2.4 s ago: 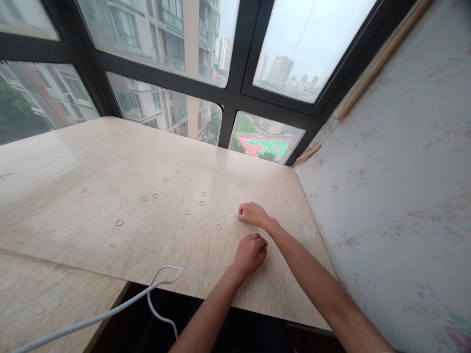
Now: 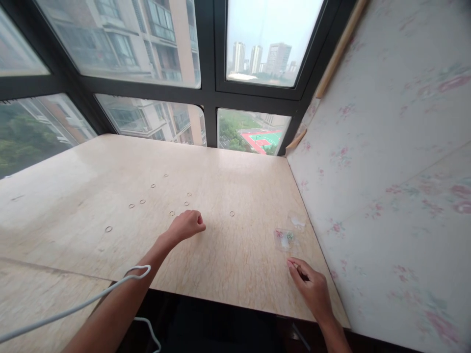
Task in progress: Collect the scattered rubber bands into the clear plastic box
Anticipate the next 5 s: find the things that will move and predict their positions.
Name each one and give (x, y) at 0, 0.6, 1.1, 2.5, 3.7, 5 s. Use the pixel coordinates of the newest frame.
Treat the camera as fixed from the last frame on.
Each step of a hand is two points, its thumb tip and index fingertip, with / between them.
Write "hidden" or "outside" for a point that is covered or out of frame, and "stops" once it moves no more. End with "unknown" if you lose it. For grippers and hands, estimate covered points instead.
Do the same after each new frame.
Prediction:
green rubber band: (189, 194) (189, 194) (189, 194) (191, 197) (204, 199) (293, 235)
pale rubber band: (204, 229) (291, 238) hidden hidden hidden hidden
left hand: (200, 226)/(198, 229) (289, 238)/(291, 241) (269, 234)/(272, 235) (218, 241)/(222, 240) (218, 236)/(221, 237) (220, 234)/(222, 235)
right hand: (291, 265)/(288, 262) (295, 263)/(290, 261) (296, 264)/(291, 262) (195, 199)/(195, 202) (203, 199)/(207, 200) (296, 236)/(299, 244)

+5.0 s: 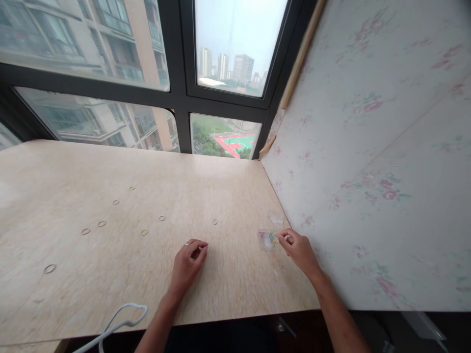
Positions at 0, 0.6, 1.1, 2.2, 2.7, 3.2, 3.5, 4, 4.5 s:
green rubber band: (144, 232) (144, 232) hidden (206, 228) (275, 236) hidden hidden hidden hidden
left hand: (205, 247)/(207, 248) (205, 248)/(208, 249) (145, 239)/(149, 231) (202, 231)/(201, 232) (273, 237)/(276, 236) (251, 232)/(252, 231) (218, 236)/(215, 240) (209, 241)/(206, 246) (214, 242)/(209, 250)
right hand: (278, 236)/(281, 243) (274, 258)/(272, 261) (260, 279)/(258, 277) (259, 276)/(258, 276) (263, 272)/(261, 276) (265, 272)/(262, 276) (245, 261)/(246, 270) (130, 201)/(133, 196) (131, 198)/(137, 193)

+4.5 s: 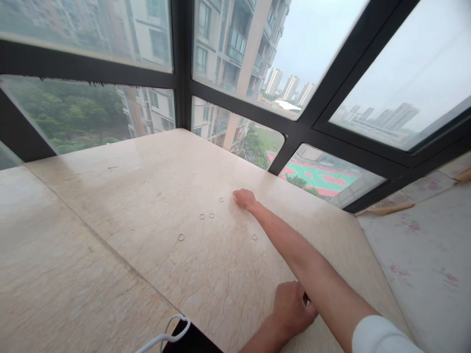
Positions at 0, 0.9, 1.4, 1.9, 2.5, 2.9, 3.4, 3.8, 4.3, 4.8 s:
yellow rubber band: (233, 193) (271, 223) hidden hidden outside outside outside outside hidden hidden
left hand: (316, 302)/(307, 308) (312, 295)/(308, 299) (317, 292)/(307, 297) (321, 291)/(308, 295) (323, 293)/(310, 298) (324, 293)/(310, 297) (327, 295)/(311, 298) (327, 295)/(311, 296) (306, 276)/(304, 261) (312, 273)/(310, 273)
right hand: (233, 200)/(236, 196) (277, 225)/(276, 223) (408, 319)/(408, 324) outside outside outside outside outside outside outside

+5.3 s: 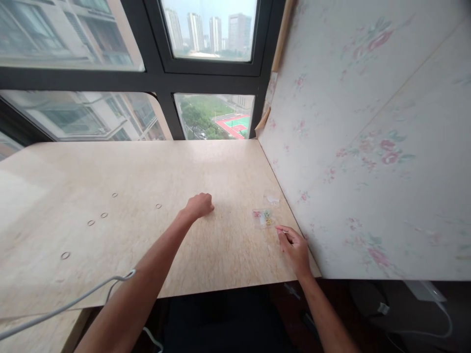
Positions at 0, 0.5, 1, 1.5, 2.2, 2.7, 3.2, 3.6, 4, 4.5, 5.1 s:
dark rubber band: (229, 210) (252, 214) (261, 215) (260, 214) hidden hidden hidden hidden hidden hidden hidden
dark rubber band: (158, 206) (158, 206) (158, 206) (158, 206) (158, 206) (156, 209) (164, 208) (203, 210) (258, 214) (261, 216) hidden
left hand: (209, 206)/(207, 210) (250, 214)/(248, 216) (259, 218)/(259, 220) (255, 218)/(257, 220) (192, 233)/(189, 239) (188, 236)/(183, 243) (189, 233)/(185, 240) (188, 231)/(186, 241) (192, 230)/(188, 240) (194, 229)/(189, 240) (141, 226)/(136, 236)
right hand: (278, 232)/(275, 228) (279, 232)/(275, 229) (279, 232)/(274, 229) (277, 232)/(273, 230) (225, 216)/(223, 214) (156, 209)/(154, 208) (164, 207)/(167, 209) (202, 209)/(207, 211) (258, 213)/(259, 215) (264, 218)/(263, 218) (257, 239)/(256, 238)

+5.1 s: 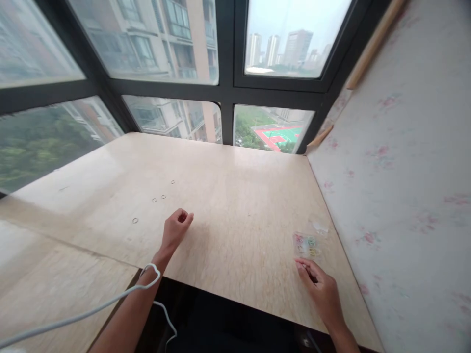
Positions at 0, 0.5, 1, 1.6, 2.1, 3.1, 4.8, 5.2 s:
red rubber band: (135, 220) (135, 220) (133, 223) (172, 207) (253, 217) hidden hidden hidden
red rubber band: (163, 196) (163, 196) (163, 196) (163, 196) (163, 196) (163, 196) (175, 201) (187, 199)
left hand: (192, 215)/(186, 222) (125, 223)/(128, 220) (130, 225)/(129, 226) (172, 205)/(170, 208) (255, 220)/(252, 219) (262, 231)/(262, 233) (255, 241)/(258, 237) (251, 240)/(252, 244)
right hand: (298, 266)/(295, 263) (297, 273)/(296, 266) (295, 273)/(295, 267) (295, 270)/(293, 266) (297, 267)/(291, 265) (300, 269)/(294, 266) (175, 203)/(177, 202) (188, 202)/(187, 200)

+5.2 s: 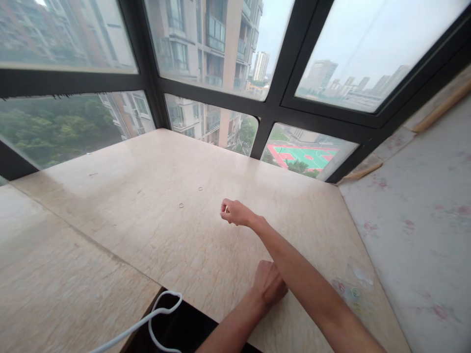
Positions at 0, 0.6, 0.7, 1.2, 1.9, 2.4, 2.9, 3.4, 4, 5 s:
red rubber band: (222, 213) (340, 287) (357, 294) (370, 303) hidden hidden hidden hidden hidden hidden
red rubber band: (181, 205) (181, 205) (181, 205) (181, 205) (181, 205) (180, 207) (211, 208) (333, 267) (356, 291) hidden
left hand: (290, 278)/(291, 283) (287, 256)/(270, 265) (286, 256)/(270, 265) (285, 257)/(272, 265) (231, 223)/(226, 225) (182, 208)/(182, 207) (214, 207)/(211, 210) (333, 270)/(331, 270) (343, 293)/(350, 287) (269, 252)/(269, 255)
right hand: (225, 216)/(223, 214) (336, 281)/(333, 291) (352, 298)/(345, 303) (372, 311)/(362, 298) (366, 329)/(347, 319) unknown

